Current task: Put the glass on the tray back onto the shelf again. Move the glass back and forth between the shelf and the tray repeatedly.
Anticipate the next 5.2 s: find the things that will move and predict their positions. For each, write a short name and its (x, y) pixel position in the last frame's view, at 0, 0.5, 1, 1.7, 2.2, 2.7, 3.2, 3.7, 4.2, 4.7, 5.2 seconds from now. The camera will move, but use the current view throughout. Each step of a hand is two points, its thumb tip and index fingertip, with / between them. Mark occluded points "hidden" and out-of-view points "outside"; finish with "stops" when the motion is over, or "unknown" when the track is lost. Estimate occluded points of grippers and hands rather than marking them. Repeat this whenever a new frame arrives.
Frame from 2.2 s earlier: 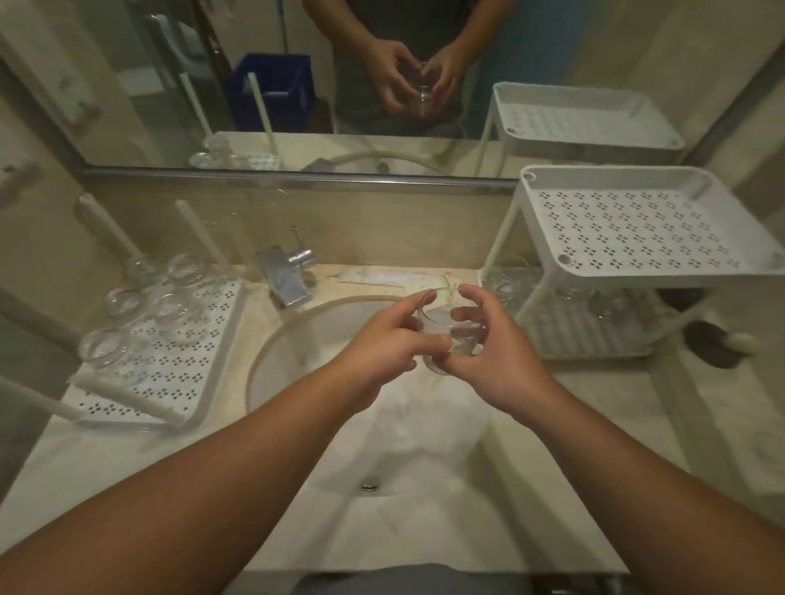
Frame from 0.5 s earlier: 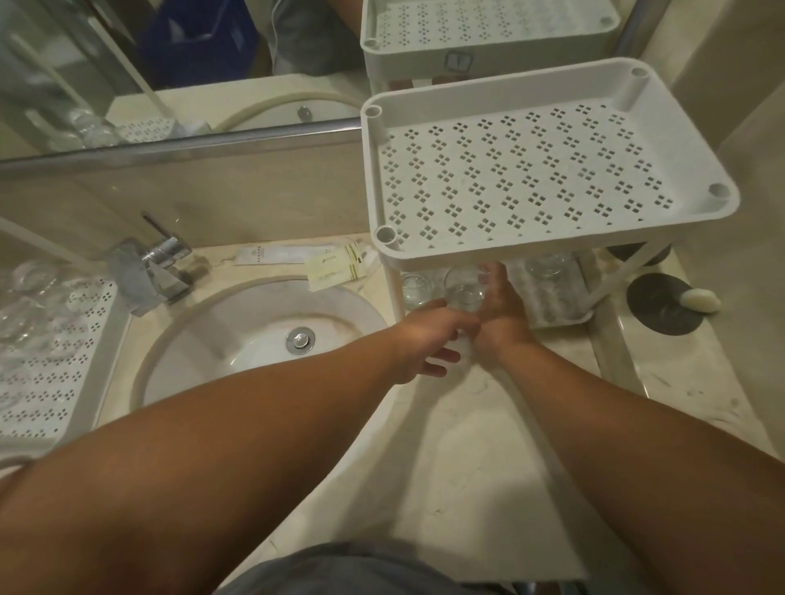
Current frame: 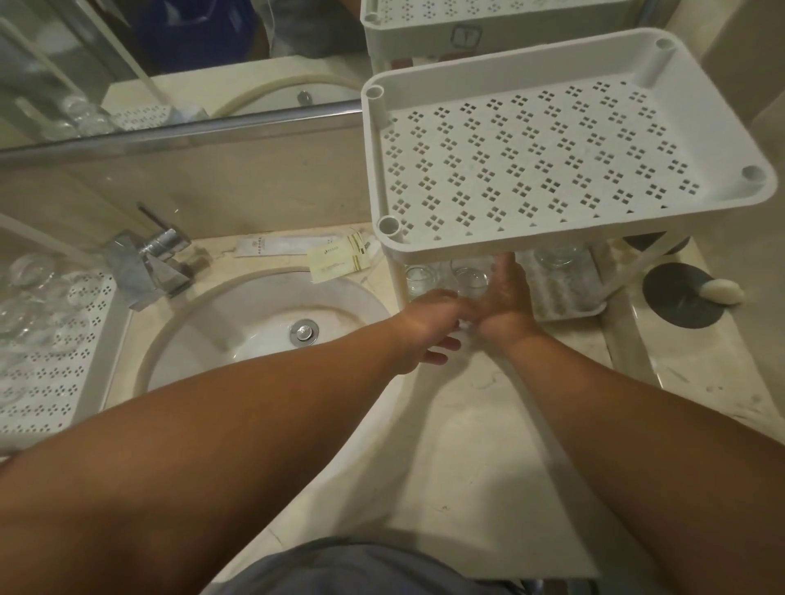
left hand: (481, 313)/(469, 300) (457, 351)/(452, 315) (436, 367)/(439, 324) (260, 398)/(236, 328) outside outside outside outside outside outside outside
right hand: (451, 296)/(488, 258) (444, 277)/(480, 259) (452, 288)/(502, 247) (312, 385)/(343, 335) (23, 394)/outside outside outside outside outside outside outside

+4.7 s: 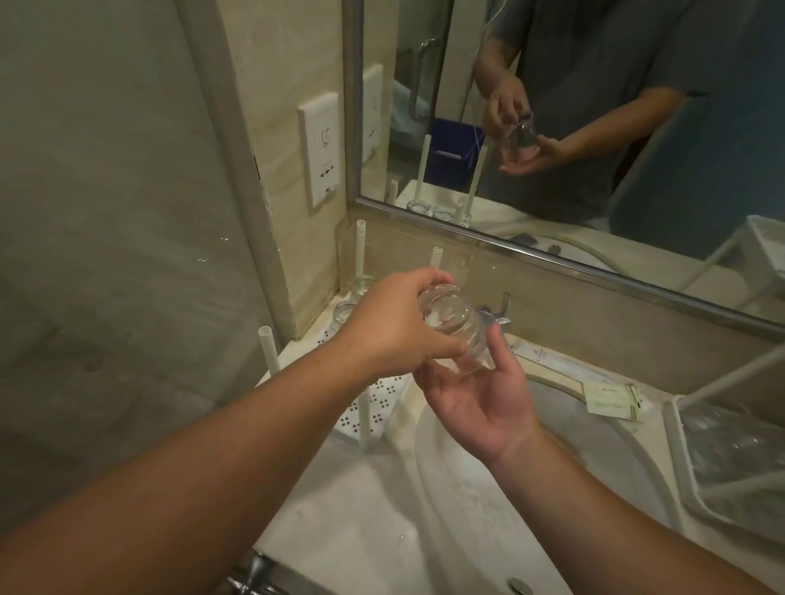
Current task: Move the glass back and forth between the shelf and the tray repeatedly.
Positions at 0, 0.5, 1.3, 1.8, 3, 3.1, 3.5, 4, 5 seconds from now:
clear drinking glass: (451, 319) (473, 335) (586, 376) (782, 469) outside outside outside outside outside
left hand: (468, 350)/(457, 285) (472, 374)/(464, 294) (585, 433)/(570, 354) (767, 527)/(742, 436) outside outside outside outside outside
right hand: (483, 314)/(438, 325) (487, 318)/(479, 302) (535, 399)/(592, 330) (728, 481)/outside outside outside outside outside outside

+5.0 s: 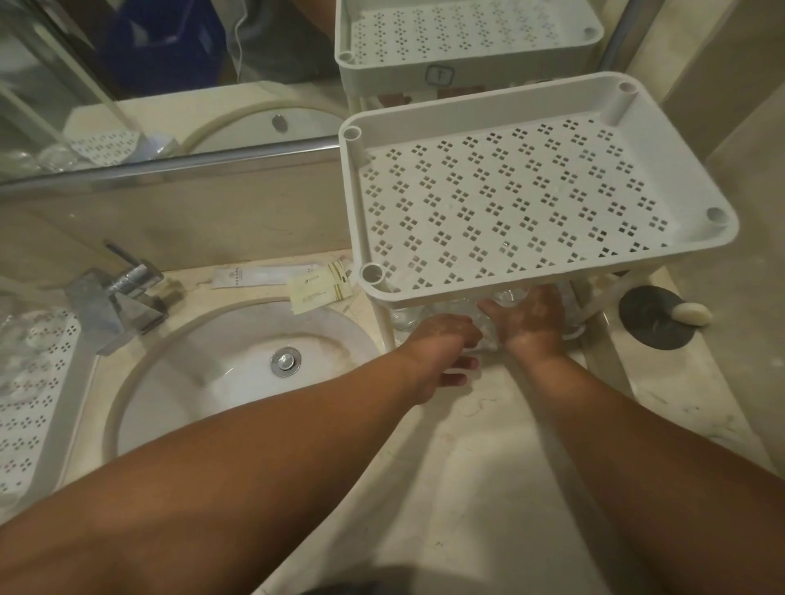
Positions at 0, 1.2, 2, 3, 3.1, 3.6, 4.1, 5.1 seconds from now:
clear drinking glass: (505, 307) (495, 286) stops
left hand: (478, 334)/(479, 323) (392, 391)/(397, 363) outside outside outside outside outside outside
right hand: (476, 294)/(532, 287) (429, 367)/(463, 331) (41, 446)/(19, 377) outside outside outside outside outside

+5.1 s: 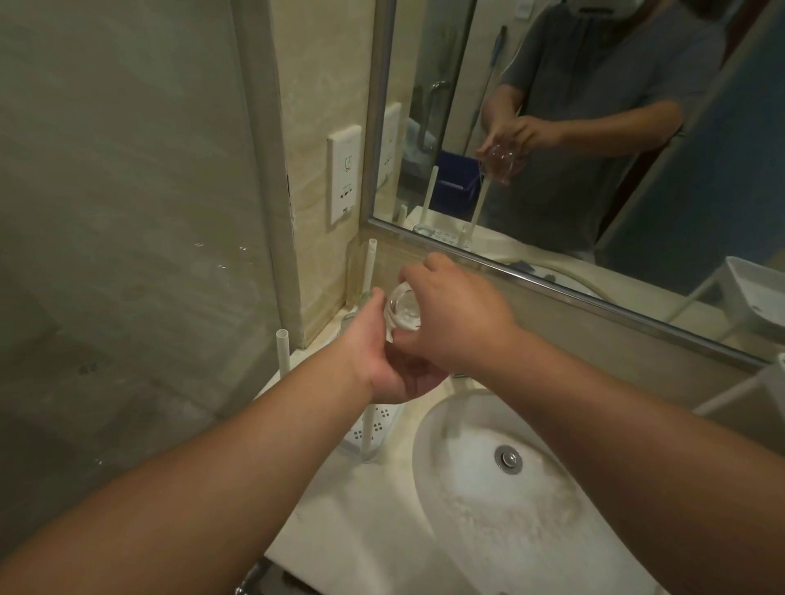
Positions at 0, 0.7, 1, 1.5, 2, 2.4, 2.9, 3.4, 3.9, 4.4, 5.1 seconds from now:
clear drinking glass: (404, 312) (413, 272) (443, 279) (486, 312) (571, 408) (674, 497) (773, 580) (777, 567) (751, 536) (715, 512) (696, 505)
left hand: (383, 281)/(446, 332) (441, 260)/(431, 260) (463, 312)/(445, 242) (513, 343)/(498, 279) (628, 447)/(602, 378) (762, 548)/(730, 474) outside outside outside outside outside
right hand: (391, 327)/(402, 283) (410, 296)/(442, 256) (417, 314)/(470, 238) (467, 345)/(521, 275) (561, 436)/(612, 380) (686, 526)/(731, 476) outside outside (764, 560)/outside (744, 542)/(781, 506) (728, 534)/(764, 501)

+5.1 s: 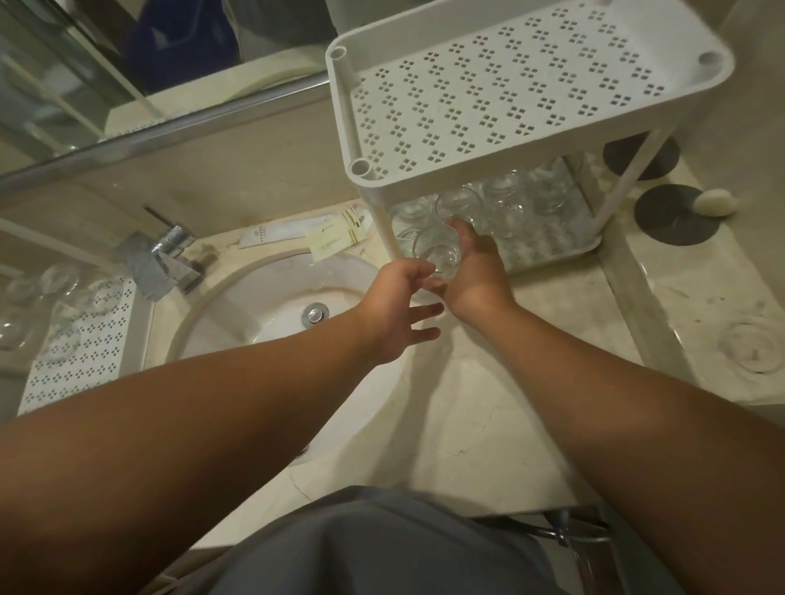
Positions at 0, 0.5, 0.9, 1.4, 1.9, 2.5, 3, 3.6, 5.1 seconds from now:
clear drinking glass: (14, 336) (14, 336) (14, 336) (14, 336) (14, 336) (14, 336) (14, 336) hidden outside
left hand: (431, 271)/(437, 276) (438, 270)/(439, 280) (437, 269)/(441, 276) (428, 275)/(432, 278) (388, 312)/(390, 289) (151, 350)/(152, 301) outside outside outside
right hand: (423, 275)/(448, 218) (429, 274)/(447, 215) (426, 272)/(442, 215) (431, 281)/(452, 208) (405, 316)/(429, 264) (214, 358)/(231, 308) (1, 345)/(2, 300) outside outside

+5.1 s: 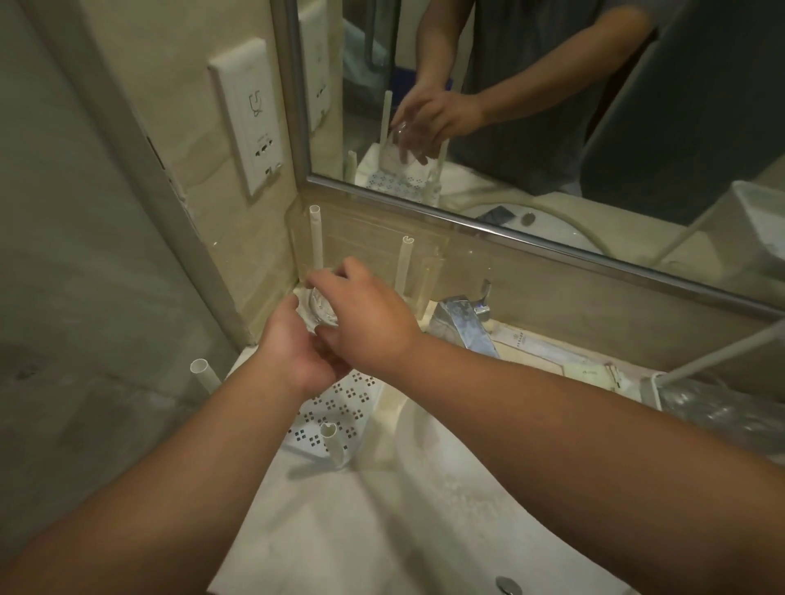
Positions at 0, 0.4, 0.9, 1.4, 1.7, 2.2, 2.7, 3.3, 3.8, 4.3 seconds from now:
clear drinking glass: (314, 309) (355, 304) (395, 306) (417, 287) (441, 305) (581, 393) (774, 503) outside outside outside
left hand: (305, 294)/(351, 300) (334, 265)/(392, 298) (392, 273)/(391, 291) (452, 308)/(387, 234) (470, 322)/(417, 257) (611, 423)/(567, 350) outside/(767, 445) outside outside outside
right hand: (321, 325)/(309, 281) (365, 333)/(351, 283) (370, 344)/(420, 266) (400, 329)/(448, 239) (416, 343)/(464, 254) (539, 424)/(597, 353) (737, 525)/outside outside outside outside

